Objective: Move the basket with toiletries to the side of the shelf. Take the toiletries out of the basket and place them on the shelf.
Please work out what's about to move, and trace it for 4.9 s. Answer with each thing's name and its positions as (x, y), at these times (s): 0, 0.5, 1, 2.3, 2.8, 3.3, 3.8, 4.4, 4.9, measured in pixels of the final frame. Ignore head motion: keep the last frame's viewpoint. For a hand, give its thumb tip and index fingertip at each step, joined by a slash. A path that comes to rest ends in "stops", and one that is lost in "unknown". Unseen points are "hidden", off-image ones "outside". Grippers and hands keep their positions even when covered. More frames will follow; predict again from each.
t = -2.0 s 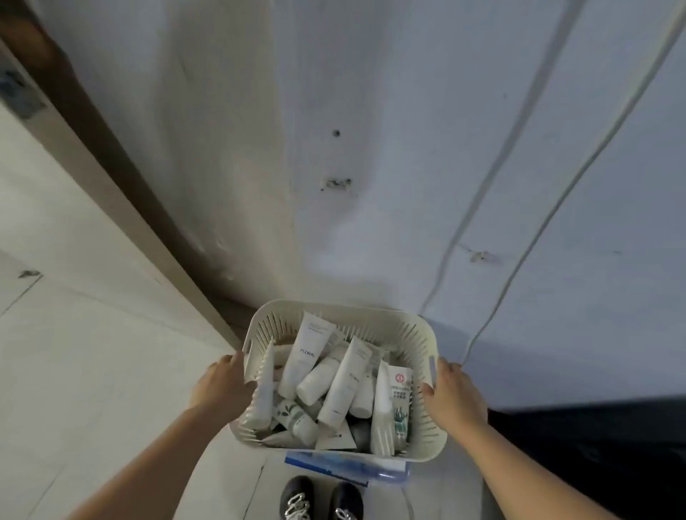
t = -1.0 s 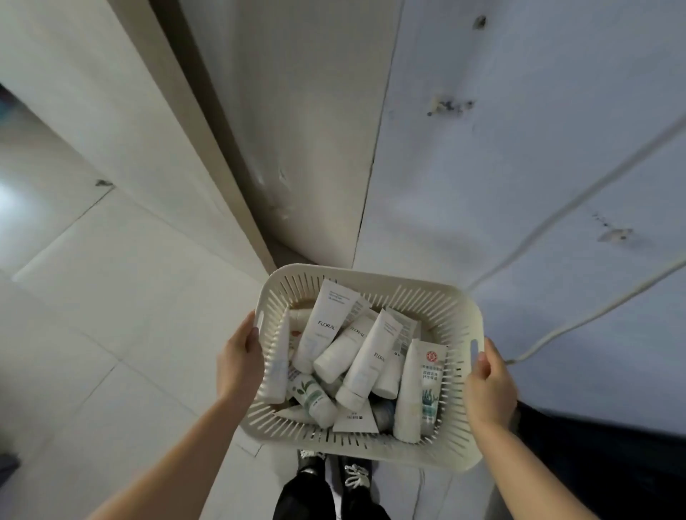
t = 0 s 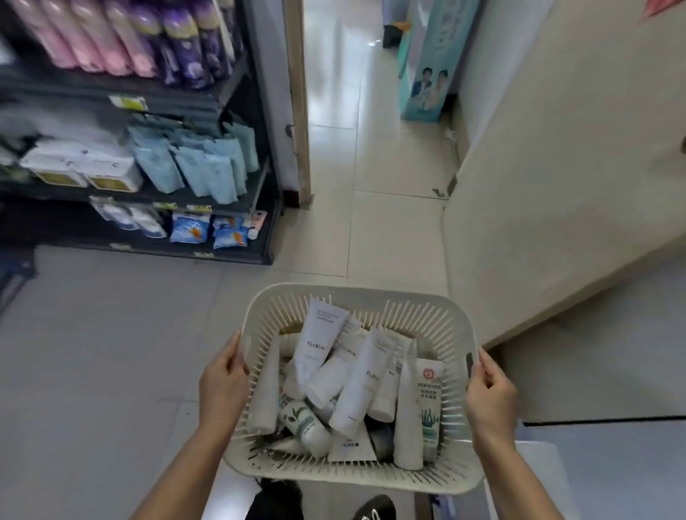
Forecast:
cream plastic basket: (356, 386) (180, 327) (72, 253) outside outside outside outside outside outside
white Floral tube: (316, 345) (316, 345) (316, 345) (316, 345) (316, 345) (316, 345) (316, 345) (316, 345) outside
white Floral tube: (363, 381) (363, 381) (363, 381) (363, 381) (363, 381) (363, 381) (363, 381) (363, 381) outside
left hand: (242, 348)/(243, 329) (49, 341)/(64, 312) outside outside outside outside outside outside outside
right hand: (478, 361)/(476, 347) (297, 270)/(300, 261) (182, 188)/(172, 184) outside outside outside outside outside outside

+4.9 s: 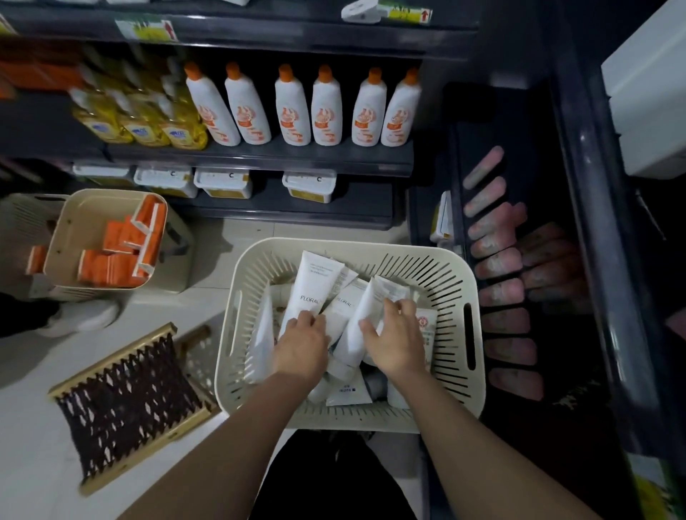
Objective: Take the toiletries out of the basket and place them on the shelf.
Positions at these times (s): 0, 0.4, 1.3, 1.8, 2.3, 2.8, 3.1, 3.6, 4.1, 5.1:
white Floral tube: (311, 295) (308, 297) (341, 316) (333, 317) (363, 304) (499, 351) outside hidden hidden hidden
white Floral tube: (359, 327) (350, 331) (378, 342) (395, 343) (428, 332) (568, 376) outside hidden hidden hidden
left hand: (329, 334)/(321, 318) (316, 342)/(306, 318) (355, 352)/(355, 327) (349, 319)/(336, 317) (368, 301)/(361, 295) (487, 326)/(474, 315) (654, 458)/(671, 425) unknown
right hand: (363, 316)/(384, 299) (347, 317)/(370, 286) (394, 308)/(364, 312) (379, 325)/(375, 331) (426, 308)/(406, 315) (555, 364)/(578, 348) outside unknown

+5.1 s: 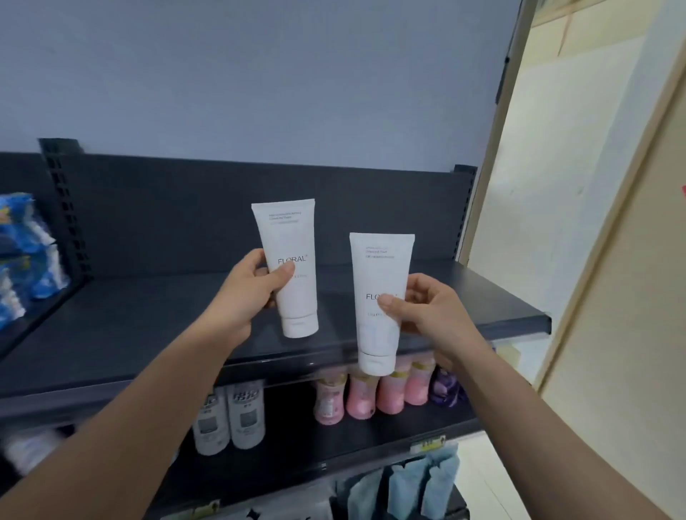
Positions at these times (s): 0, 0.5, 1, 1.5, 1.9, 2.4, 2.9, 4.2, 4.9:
white Floral tube: (290, 268) (386, 238) (416, 225) (430, 228) (431, 230) (431, 228) (435, 226) hidden hidden
white Floral tube: (379, 302) (448, 262) (455, 243) (455, 240) (448, 235) (443, 232) (461, 223) hidden hidden
left hand: (292, 265)/(290, 256) (379, 237)/(375, 231) (411, 228)/(405, 221) (418, 233)/(414, 223) (416, 237)/(411, 226) (414, 236)/(407, 227) (390, 248)/(378, 239) outside unknown
right hand: (378, 301)/(385, 290) (447, 259)/(451, 251) (454, 243)/(458, 236) (453, 240)/(456, 233) (445, 236)/(447, 229) (441, 234)/(445, 226) (429, 237)/(423, 230) (115, 482)/(89, 456) outside

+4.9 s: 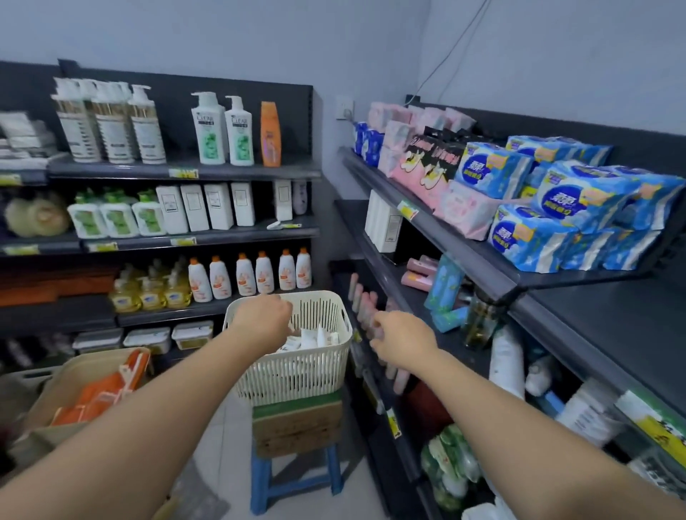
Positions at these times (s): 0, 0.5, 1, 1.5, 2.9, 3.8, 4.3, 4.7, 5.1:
white Floral tube: hidden (272, 320) (272, 320) (269, 321) (295, 301) (365, 286) (413, 304) (485, 367) outside
white Floral tube: hidden (321, 336) (321, 336) (320, 346) (326, 301) (399, 306) (453, 357) (550, 489) outside
left hand: (290, 326)/(278, 317) (280, 310)/(272, 305) (272, 322)/(266, 316) (271, 339)/(269, 326) (295, 300)/(297, 300) (365, 287)/(372, 279) (414, 308)/(424, 301) (493, 370)/(506, 367) outside
right hand: (373, 336)/(379, 328) (345, 307)/(342, 304) (322, 313)/(323, 311) (322, 342)/(325, 345) (321, 301)/(324, 303) (394, 308)/(406, 305) (447, 355)/(472, 358) (536, 480)/(576, 500) outside

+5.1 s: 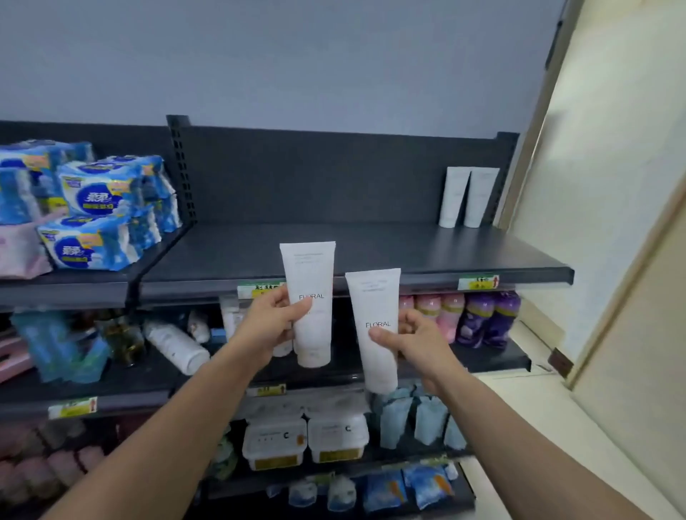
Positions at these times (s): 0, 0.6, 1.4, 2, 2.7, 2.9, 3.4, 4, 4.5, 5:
white Floral tube: (310, 303) (470, 244) (493, 191) (483, 198) (481, 197) (480, 196) (482, 197) (482, 197) hidden hidden
white Floral tube: (376, 329) (511, 282) (519, 208) (503, 209) (495, 202) (493, 201) (496, 199) (496, 199) hidden hidden
left hand: (309, 301)/(312, 292) (452, 245)/(450, 240) (481, 197)/(479, 192) (469, 206)/(469, 199) (464, 205)/(463, 197) (463, 207)/(459, 200) (445, 217)/(432, 206) (391, 249)/(373, 239) (305, 328)/(275, 314) outside
right hand: (367, 333)/(380, 322) (503, 284)/(508, 278) (514, 211)/(518, 206) (496, 211)/(501, 207) (491, 205)/(493, 199) (489, 205)/(493, 199) (484, 210)/(486, 211) (425, 241)/(414, 233) (356, 290)/(342, 284) (227, 392)/(212, 377)

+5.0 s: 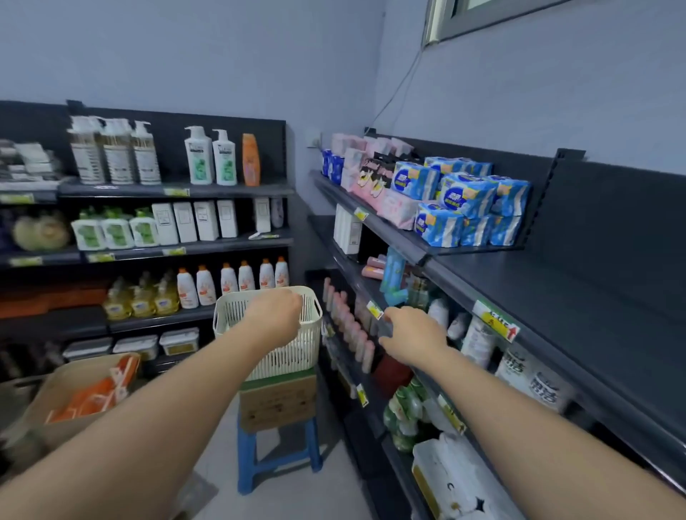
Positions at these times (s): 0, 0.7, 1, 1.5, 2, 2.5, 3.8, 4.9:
white Floral tube: hidden (256, 323) (256, 323) (256, 323) (256, 323) (258, 328) (272, 300) (324, 284)
white Floral tube: hidden (281, 329) (281, 329) (281, 329) (281, 329) (281, 326) (298, 304) (350, 296)
left hand: (292, 316)/(288, 313) (243, 308)/(241, 301) (245, 296)/(241, 292) (246, 300)/(247, 296) (248, 319)/(246, 317) (247, 325)/(250, 328) (275, 297)/(275, 296) (325, 276)/(328, 273)
right hand: (381, 333)/(387, 321) (307, 304)/(308, 302) (300, 292)/(299, 289) (292, 295)/(291, 292) (277, 311)/(284, 314) (268, 327)/(282, 328) (294, 297)/(299, 298) (346, 289)/(356, 286)

